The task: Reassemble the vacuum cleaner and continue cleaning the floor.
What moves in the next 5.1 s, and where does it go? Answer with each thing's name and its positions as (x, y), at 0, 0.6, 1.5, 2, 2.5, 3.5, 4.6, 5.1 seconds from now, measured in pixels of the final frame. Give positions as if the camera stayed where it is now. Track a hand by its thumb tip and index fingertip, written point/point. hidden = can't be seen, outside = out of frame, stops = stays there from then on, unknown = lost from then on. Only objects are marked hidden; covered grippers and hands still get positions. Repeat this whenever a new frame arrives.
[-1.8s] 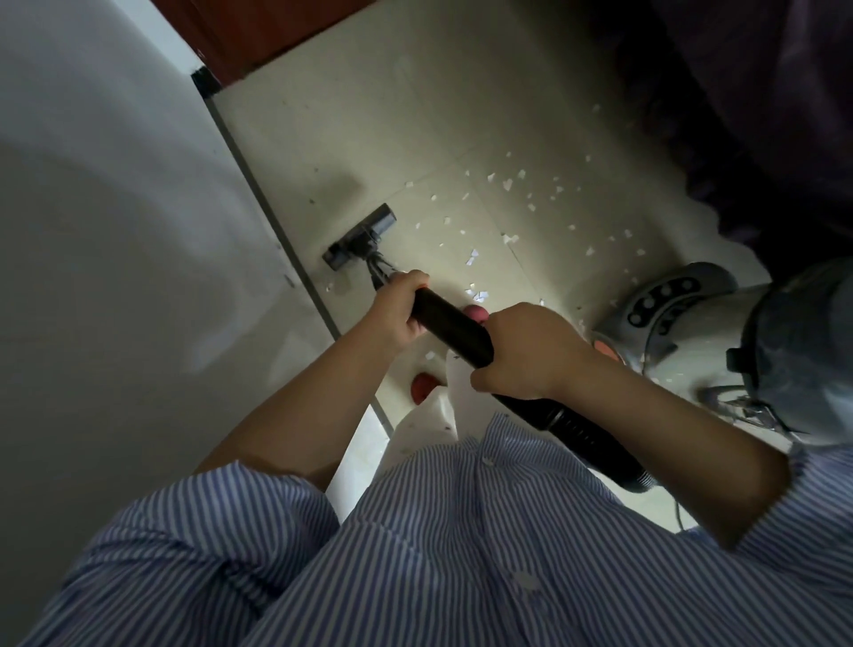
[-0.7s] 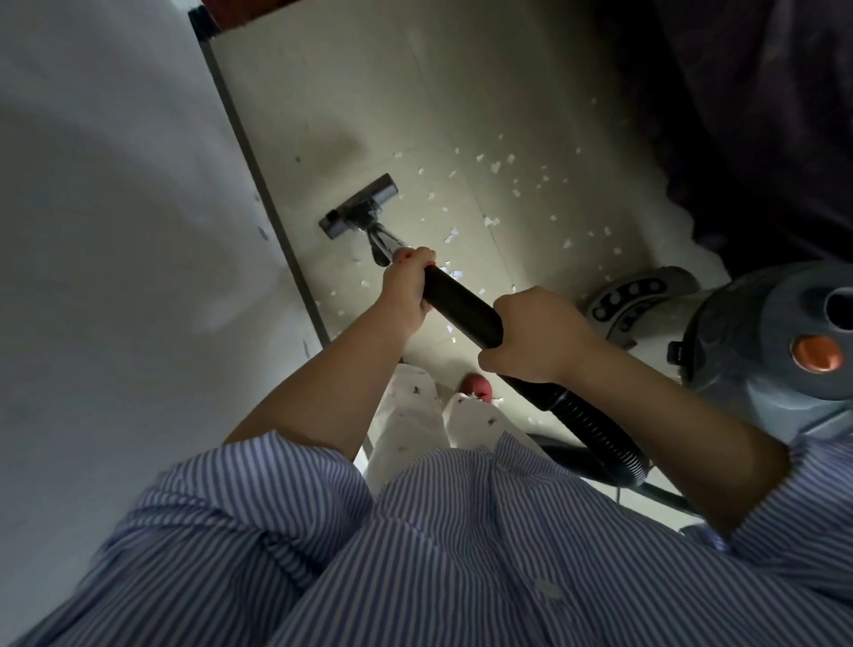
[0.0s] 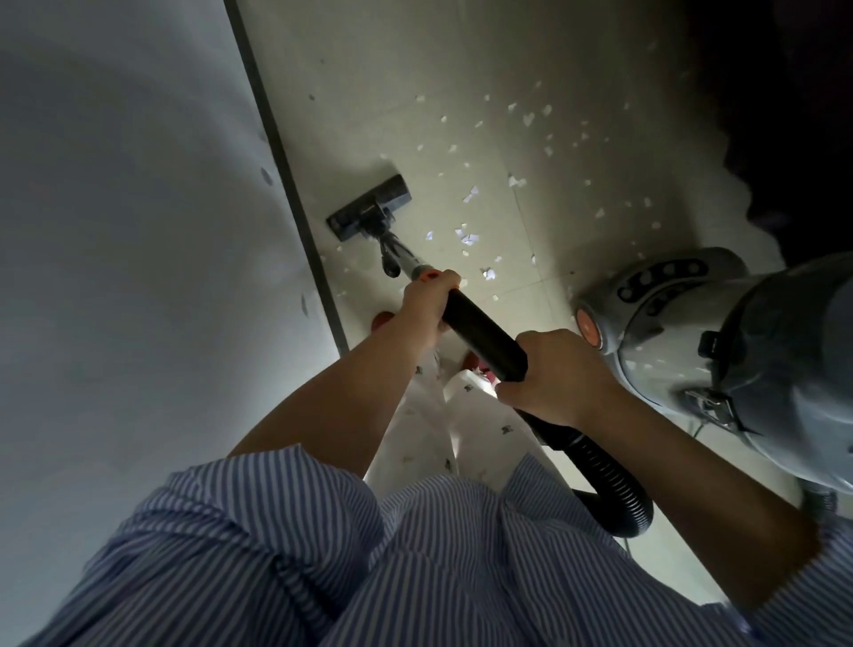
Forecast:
vacuum wand with black handle, hose and floor nozzle: (457, 308) (478, 268) (454, 157) (544, 291) (575, 330) (607, 112) (734, 334) (792, 159)
left hand: (460, 285)/(454, 286) (474, 241)/(469, 239) (460, 148)/(454, 161) (542, 269)/(535, 279) (564, 295)/(561, 304) (611, 99)/(602, 101) (707, 296)/(709, 302) (766, 145)/(776, 138)
right hand: (489, 375)/(521, 368) (518, 343)/(558, 335) (465, 207)/(492, 202) (561, 361)/(610, 361) (604, 415)/(656, 427) (611, 169)/(634, 169) (765, 432)/(785, 429) (803, 236)/(839, 248)

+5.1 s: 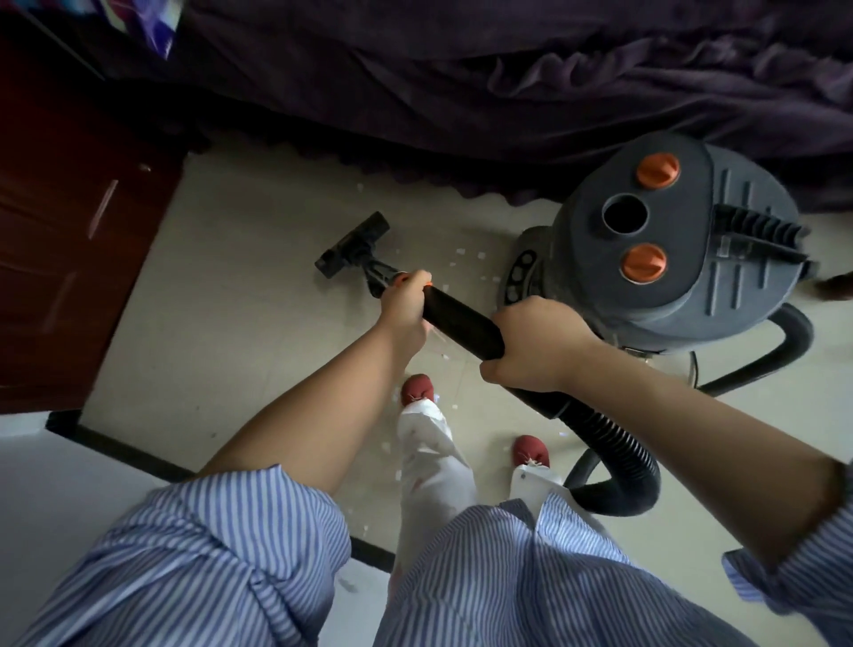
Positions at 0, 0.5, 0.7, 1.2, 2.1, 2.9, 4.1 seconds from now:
vacuum wand with black handle, hose and floor nozzle: (436, 307) (343, 185) (345, 185) (356, 227) (454, 405) (258, 474) (155, 457)
left hand: (428, 284)/(424, 286) (353, 172)/(353, 176) (357, 172)/(359, 181) (370, 222)/(364, 220) (446, 373)/(443, 382) (255, 445)/(256, 449) (165, 438)/(150, 448)
right hand: (476, 360)/(498, 346) (345, 222)/(361, 212) (343, 217)/(357, 208) (358, 261)/(376, 249) (497, 472)/(521, 459) (307, 539)/(312, 482) (190, 489)/(186, 459)

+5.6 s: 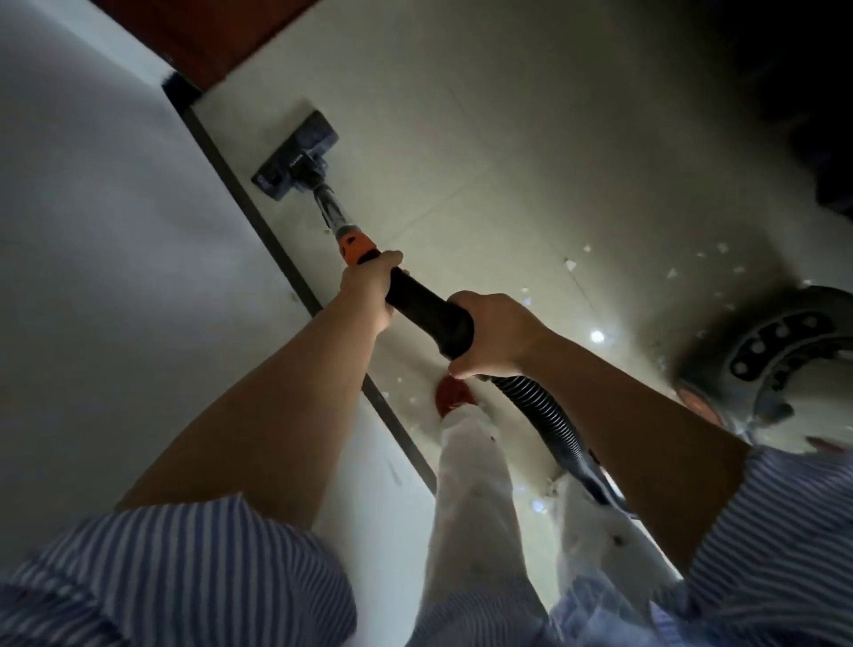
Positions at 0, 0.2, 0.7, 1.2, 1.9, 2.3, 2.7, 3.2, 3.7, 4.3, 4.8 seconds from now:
vacuum wand with black handle, hose and floor nozzle: (404, 291) (346, 250) (367, 273) (595, 377) (703, 436) (591, 376) (422, 149) (438, 199) (341, 109) (458, 151) (789, 358)
left hand: (405, 259)/(388, 269) (352, 222)/(340, 230) (375, 245)/(367, 249) (588, 338)/(574, 346) (678, 386)/(697, 399) (601, 328)/(575, 329) (427, 118)/(446, 132) (456, 169)/(441, 193) (352, 80)/(344, 110) (475, 147)/(458, 152) (752, 329)/(739, 321)
right hand: (447, 369)/(443, 327) (377, 318)/(376, 284) (401, 345)/(405, 302) (674, 493)/(673, 434) (792, 559)/(802, 467) (647, 477)/(675, 432) (454, 222)/(497, 174) (492, 277)/(509, 224) (381, 173)/(395, 128) (533, 220)/(532, 165) outside

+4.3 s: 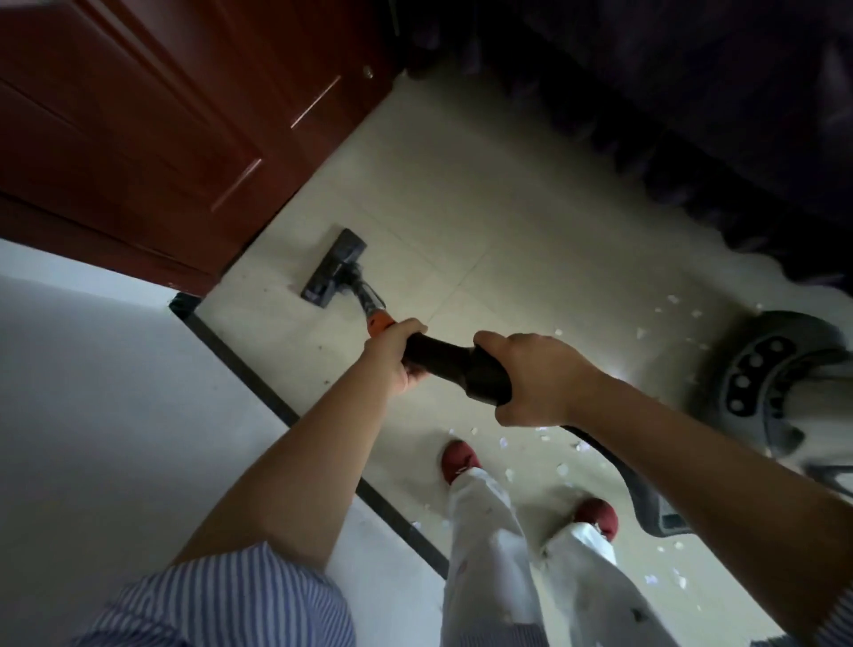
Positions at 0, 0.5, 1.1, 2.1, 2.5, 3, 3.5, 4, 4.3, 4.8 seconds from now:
vacuum wand with black handle, hose and floor nozzle: (418, 351) (725, 457) (592, 356) (479, 239) (635, 328) (702, 401) (574, 229) (498, 130) (546, 167) (748, 353)
left hand: (431, 337)/(420, 339) (696, 426)/(682, 423) (591, 337)/(566, 335) (485, 230)/(466, 235) (613, 313)/(607, 305) (697, 380)/(667, 364) (583, 214)/(556, 225) (511, 120)/(493, 134) (551, 167)/(549, 163) (729, 337)/(729, 330)
right hand: (489, 399)/(475, 356) outside (679, 427)/(674, 377) (531, 281)/(531, 245) (724, 422)/(719, 358) (791, 518)/(790, 452) (622, 284)/(629, 249) (523, 170)/(531, 143) (579, 217)/(583, 183) (830, 455)/(829, 390)

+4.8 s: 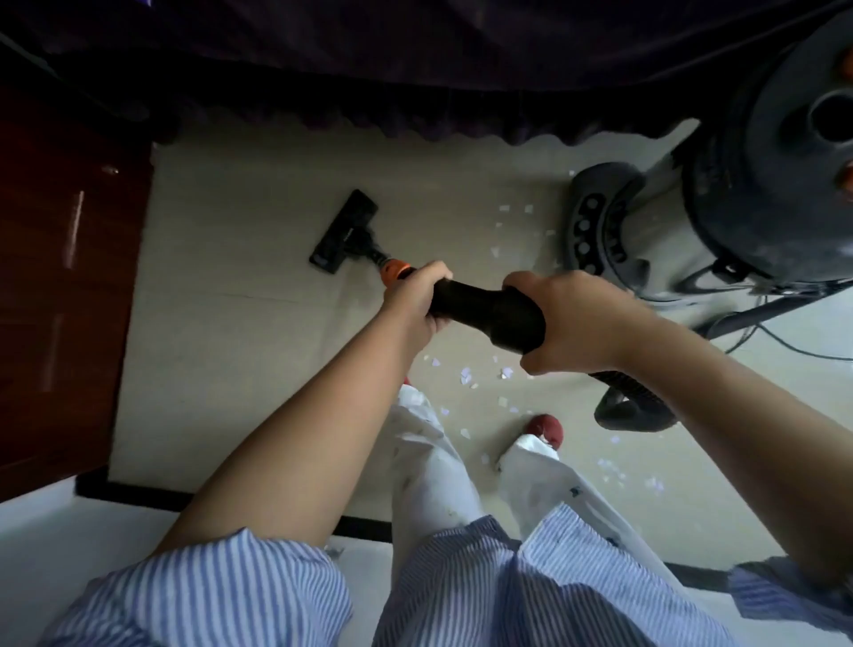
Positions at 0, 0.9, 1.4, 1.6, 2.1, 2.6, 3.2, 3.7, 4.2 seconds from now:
vacuum wand with black handle, hose and floor nozzle: (445, 297) (425, 275) (253, 145) (235, 150) (301, 169) (518, 293) (645, 253) (615, 218) (593, 239)
left hand: (448, 280)/(433, 281) (431, 258)/(422, 259) (269, 135)/(262, 141) (249, 138)/(246, 150) (315, 167)/(308, 166) (510, 281)/(507, 277) (639, 242)/(620, 238) (621, 213)/(601, 199) (593, 232)/(590, 217)
right hand: (513, 357)/(499, 301) (477, 332)/(477, 288) (284, 185)/(291, 152) (262, 186)/(269, 154) (348, 218)/(350, 178) (609, 392)/(612, 340) (701, 387)/(708, 333) (586, 305)/(631, 283) (566, 328)/(612, 302)

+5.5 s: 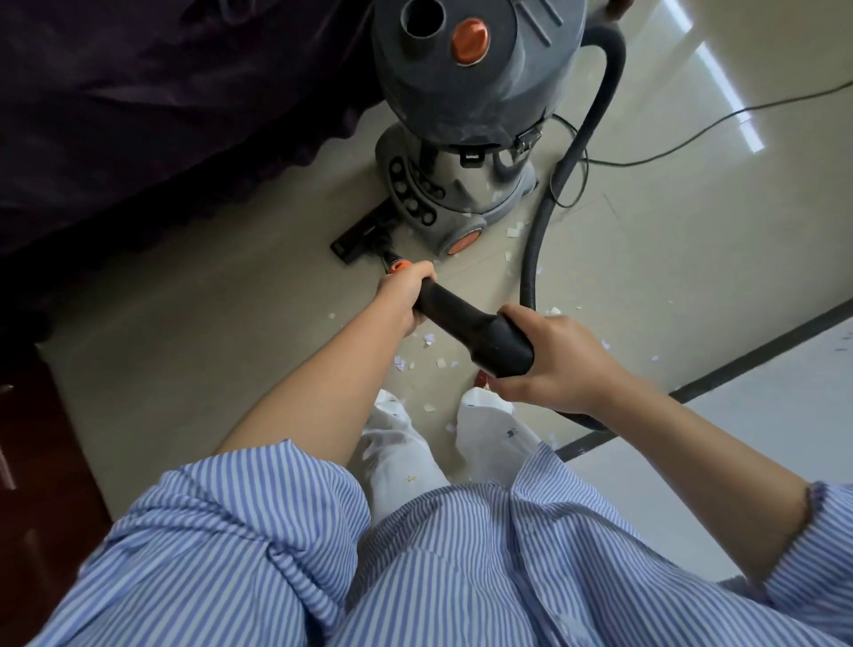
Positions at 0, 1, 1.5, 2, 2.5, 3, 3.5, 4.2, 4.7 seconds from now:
vacuum wand with black handle, hose and floor nozzle: (432, 299) (501, 351) (343, 365) (350, 387) (507, 308) (552, 274) (415, 276) (414, 245) (522, 255)
left hand: (435, 283)/(429, 280) (492, 329)/(485, 328) (347, 344)/(343, 343) (361, 362)/(354, 364) (487, 295)/(486, 298) (517, 265)/(518, 266) (399, 263)/(394, 267) (405, 240)/(399, 240) (483, 257)/(476, 256)
right hand: (484, 381)/(497, 339) (588, 446)/(596, 390) (409, 431)/(402, 376) (425, 446)/(410, 388) (629, 331)/(594, 280) (704, 296)/(670, 242) (516, 313)/(495, 263) (499, 273)/(480, 235) (663, 246)/(622, 210)

